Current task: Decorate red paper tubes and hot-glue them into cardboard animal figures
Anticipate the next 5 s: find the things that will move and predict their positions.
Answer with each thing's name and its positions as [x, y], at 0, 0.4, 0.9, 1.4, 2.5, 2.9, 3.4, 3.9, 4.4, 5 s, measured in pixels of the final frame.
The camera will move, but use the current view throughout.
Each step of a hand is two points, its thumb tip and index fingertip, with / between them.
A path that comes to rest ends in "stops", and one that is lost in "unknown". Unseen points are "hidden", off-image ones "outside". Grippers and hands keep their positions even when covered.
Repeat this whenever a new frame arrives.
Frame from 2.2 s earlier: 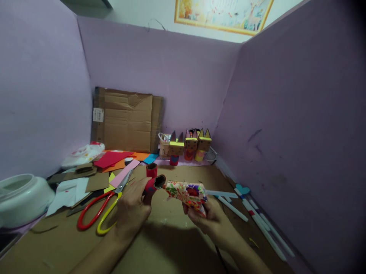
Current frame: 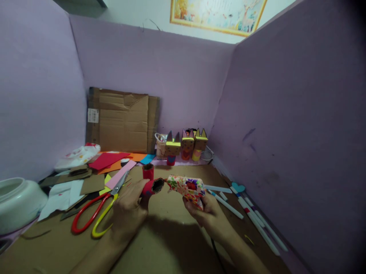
right hand: [184, 202]/[192, 207] [187, 202]/[191, 207] [184, 202]/[192, 207] [183, 203]/[190, 207] [187, 201]/[186, 204] [183, 206]/[178, 194] [182, 205]/[178, 201] [181, 208]/[180, 208] [182, 209]/[182, 209] [180, 212]/[184, 215]

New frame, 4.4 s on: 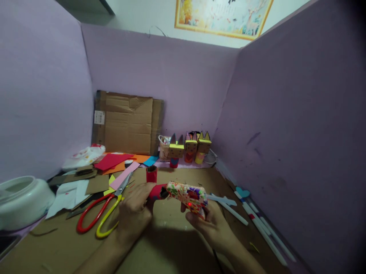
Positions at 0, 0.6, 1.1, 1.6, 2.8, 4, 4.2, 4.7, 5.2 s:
red paper tube with blue dots: [156, 193] [156, 193] [156, 193] hidden [158, 202] [137, 194] [140, 194] [152, 193] [150, 212]
floral hot glue gun: [189, 196] [189, 198] [189, 196] [191, 194] [194, 182] [184, 192] stops
cardboard animal figure with yellow top and red tube body: [176, 151] [176, 151] [176, 151] [176, 151] [176, 151] [176, 151] [176, 150] [193, 161] [196, 177]
right hand: [185, 213]/[185, 213] [183, 216]/[187, 218] [185, 214]/[190, 216] [187, 209]/[193, 213] [188, 189]/[189, 192] [164, 155]/[183, 147] [164, 153]/[184, 146] [202, 161]/[193, 158] [210, 175]/[199, 174]

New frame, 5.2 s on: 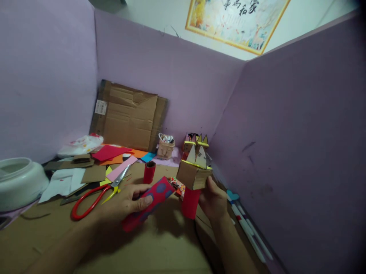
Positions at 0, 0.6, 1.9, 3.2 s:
red paper tube with blue dots: [149, 203] [150, 187] [143, 189] [149, 196]
cardboard animal figure with yellow top and red tube body: [194, 176] [203, 177] [188, 186] [186, 190]
left hand: [156, 201]/[163, 197] [144, 206]/[152, 183] [135, 197]/[141, 181] [142, 207]/[148, 189]
right hand: [208, 175]/[197, 173] [217, 175]/[200, 172] [198, 195]/[192, 168] [179, 205]/[181, 201]

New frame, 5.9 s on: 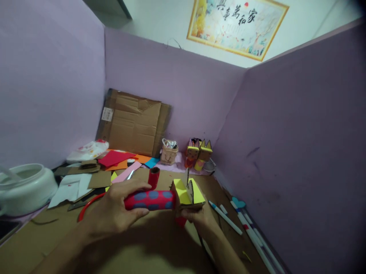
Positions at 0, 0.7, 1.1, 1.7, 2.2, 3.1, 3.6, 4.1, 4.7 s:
red paper tube with blue dots: [150, 200] [188, 158] [176, 164] [172, 163] [153, 187] [149, 202] [151, 205] [157, 216] [146, 219]
cardboard animal figure with yellow top and red tube body: [188, 197] [190, 188] [191, 192] [191, 193] [192, 191] [187, 202] [195, 202] [203, 202] [169, 178]
left hand: [145, 205]/[150, 187] [180, 170]/[169, 161] [191, 173]/[180, 170] [187, 178]/[179, 175] [146, 190]/[146, 177] [143, 211]/[150, 200] [145, 214]/[150, 199] [152, 222]/[158, 199] [152, 234]/[161, 215]
right hand: [179, 214]/[180, 196] [202, 184]/[182, 182] [197, 192]/[183, 184] [198, 191]/[183, 184] [187, 203]/[186, 183] [176, 216]/[177, 194] unknown

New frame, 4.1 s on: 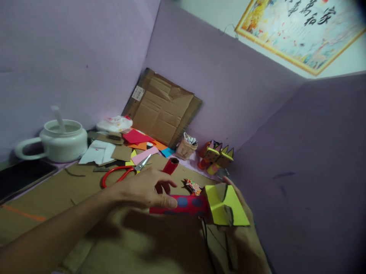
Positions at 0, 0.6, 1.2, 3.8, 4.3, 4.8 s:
red paper tube with blue dots: [179, 205] [167, 203] [167, 197] [159, 190] [173, 180] [173, 178]
cardboard animal figure with yellow top and red tube body: [223, 206] [201, 172] [203, 173] [206, 199] [210, 193] [210, 194]
left hand: [178, 209]/[179, 189] [174, 220]/[180, 204] [175, 209]/[179, 194] [153, 187]/[161, 188] [160, 172]/[171, 169] [171, 183]/[172, 151]
right hand: [213, 208]/[219, 179] [194, 176]/[190, 150] [200, 182]/[198, 150] [208, 214]/[194, 183] [216, 200]/[201, 178] [206, 203]/[209, 176]

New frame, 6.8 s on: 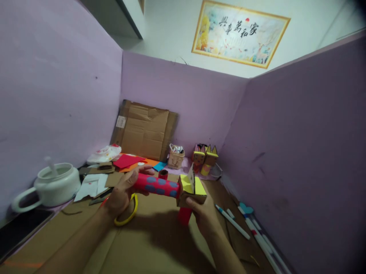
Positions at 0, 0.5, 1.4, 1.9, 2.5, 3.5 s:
red paper tube with blue dots: [157, 186] [155, 193] [155, 193] [155, 191] [159, 188] [160, 193]
left hand: [139, 169]/[149, 165] [148, 173]/[148, 184] [147, 174]/[148, 186] [143, 169]/[148, 176] [145, 171]/[149, 166] [149, 181]/[146, 193]
right hand: [185, 199]/[188, 179] [181, 204]/[185, 182] [180, 205]/[182, 185] [185, 201]/[186, 180] [189, 197]/[190, 178] [187, 202]/[190, 178]

